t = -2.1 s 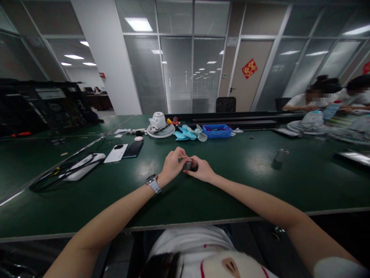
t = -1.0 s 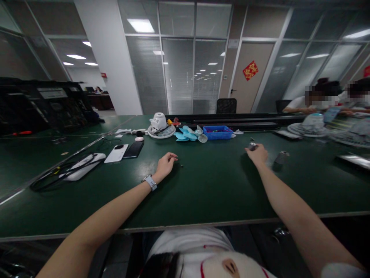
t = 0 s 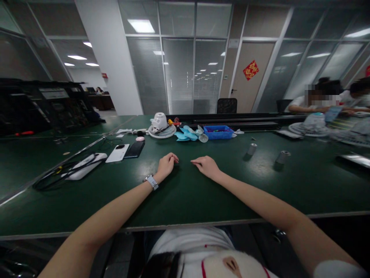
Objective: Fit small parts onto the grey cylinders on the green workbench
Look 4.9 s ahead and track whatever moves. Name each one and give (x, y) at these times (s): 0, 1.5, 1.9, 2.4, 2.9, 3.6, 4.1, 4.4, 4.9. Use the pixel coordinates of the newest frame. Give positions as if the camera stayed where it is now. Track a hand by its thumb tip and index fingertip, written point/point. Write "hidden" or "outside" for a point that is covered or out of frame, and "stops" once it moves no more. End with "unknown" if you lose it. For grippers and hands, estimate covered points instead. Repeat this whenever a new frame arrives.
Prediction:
grey metal cylinder: (252, 149) (252, 149) (252, 149) (252, 149) (252, 149) (253, 147) (254, 148) (252, 148) (189, 164)
left hand: (173, 158)/(178, 160) (173, 158)/(178, 159) (173, 159)/(178, 159) (174, 159)/(178, 160) (174, 159)/(178, 160) (174, 159)/(179, 160) (174, 159)/(179, 160) (175, 158)/(180, 158) (187, 161)/(189, 156)
right hand: (195, 163)/(190, 162) (254, 142)/(253, 141) (254, 143)/(252, 142) (254, 144)/(251, 143) (259, 143)/(257, 145) (248, 146)/(258, 142) (248, 148)/(252, 147) (243, 147)/(247, 146) (184, 170)/(185, 164)

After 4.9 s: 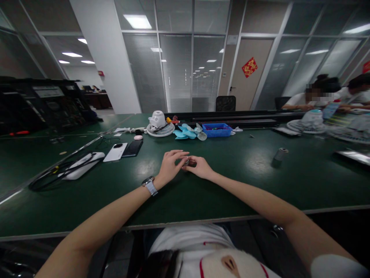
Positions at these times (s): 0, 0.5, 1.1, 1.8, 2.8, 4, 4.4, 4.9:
grey metal cylinder: (187, 162) (184, 164) (207, 146) hidden (248, 147) stops
left hand: (186, 159)/(188, 154) (183, 154)/(181, 151) (183, 161)/(180, 154) (170, 154)/(175, 156) (170, 154)/(175, 159) stops
right hand: (183, 168)/(183, 162) (182, 170)/(183, 163) (204, 149)/(206, 145) (233, 142)/(242, 133) (228, 142)/(223, 139) (251, 140)/(250, 139) stops

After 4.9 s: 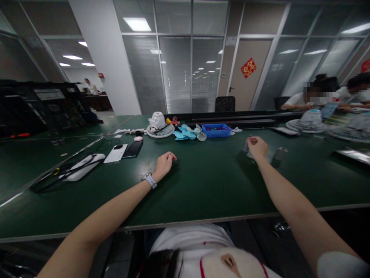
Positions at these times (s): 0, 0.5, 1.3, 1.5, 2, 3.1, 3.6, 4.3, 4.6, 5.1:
grey metal cylinder: (247, 147) (252, 144) (250, 146) (239, 144) (189, 163) (189, 162) (251, 145) (248, 146) stops
left hand: (171, 156)/(176, 160) (171, 156)/(176, 160) (171, 156)/(176, 160) (174, 156)/(178, 158) (190, 162)/(189, 157) (183, 163)/(179, 162) (174, 151)/(174, 155) stops
right hand: (249, 140)/(249, 139) (247, 140)/(249, 141) (242, 145)/(251, 144) (231, 143)/(239, 142) (184, 169)/(188, 162) (186, 166)/(190, 159) (245, 145)/(254, 144) (186, 171)/(178, 168) (190, 168)/(181, 169) (246, 139)/(240, 138)

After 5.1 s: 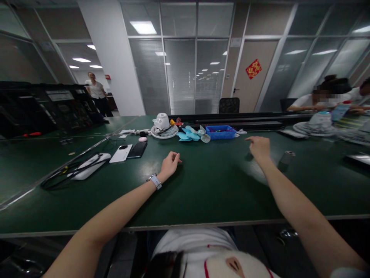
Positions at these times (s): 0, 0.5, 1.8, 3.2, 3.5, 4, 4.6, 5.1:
grey metal cylinder: (252, 149) (252, 149) (256, 146) (192, 164) (192, 164) (189, 166) (208, 149) (249, 147)
left hand: (179, 154)/(178, 157) (179, 154)/(179, 157) (180, 155)/(179, 158) (190, 161)/(192, 157) (192, 161)/(193, 161) (184, 158)/(185, 159) (186, 165)/(184, 163) (183, 158)/(181, 156)
right hand: (251, 142)/(244, 140) (256, 143)/(250, 142) (254, 145)/(252, 143) (189, 169)/(189, 162) (189, 171)/(188, 163) (188, 173)/(187, 163) (205, 153)/(207, 148) (245, 148)/(254, 146)

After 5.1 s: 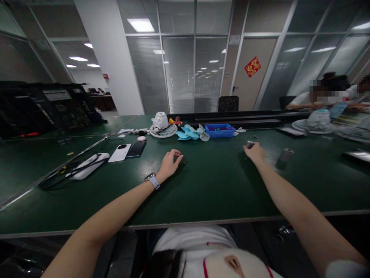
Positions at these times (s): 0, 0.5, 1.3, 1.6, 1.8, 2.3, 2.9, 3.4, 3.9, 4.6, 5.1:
grey metal cylinder: (249, 145) (247, 147) (247, 147) (247, 147) (247, 147) (247, 147) (249, 146) (250, 145) (220, 146) (193, 163) (192, 163)
left hand: (182, 157)/(181, 154) (178, 154)/(177, 154) (179, 155)/(178, 156) (179, 155)/(178, 156) (179, 155)/(178, 156) (179, 155)/(178, 155) (179, 155)/(178, 155) (180, 156)/(179, 156) (183, 157)/(183, 156) (193, 159)/(194, 157) (186, 151)/(184, 150)
right hand: (244, 146)/(253, 144) (186, 172)/(181, 165) (246, 138)/(241, 136) (249, 140)/(244, 139) (250, 140)/(245, 139) (251, 140)/(247, 138) (244, 145)/(250, 142) (243, 146)/(248, 146) (217, 147)/(220, 146) (189, 168)/(190, 163) (189, 169)/(189, 162)

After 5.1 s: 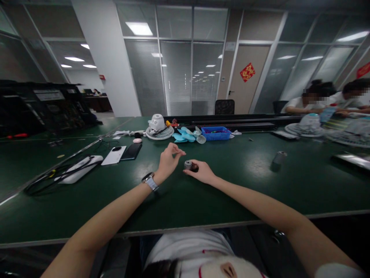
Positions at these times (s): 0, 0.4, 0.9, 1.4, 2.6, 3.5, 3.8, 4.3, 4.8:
grey metal cylinder: (188, 166) (201, 154) (253, 149) (251, 150) (251, 150) (251, 150) (251, 150) (252, 149) (200, 155)
left hand: (182, 154)/(180, 152) (186, 165)/(184, 159) (167, 150)/(159, 147) (163, 152)/(155, 152) (165, 152)/(158, 153) (165, 152)/(159, 153) (165, 152)/(159, 153) (164, 153)/(157, 152) (182, 158)/(182, 151)
right hand: (184, 172)/(185, 164) (200, 156)/(201, 152) (246, 147)/(258, 144) (184, 169)/(177, 168) (253, 142)/(253, 140) (252, 143)/(253, 142) (246, 146)/(252, 142) (247, 149)/(255, 148) (197, 158)/(199, 152)

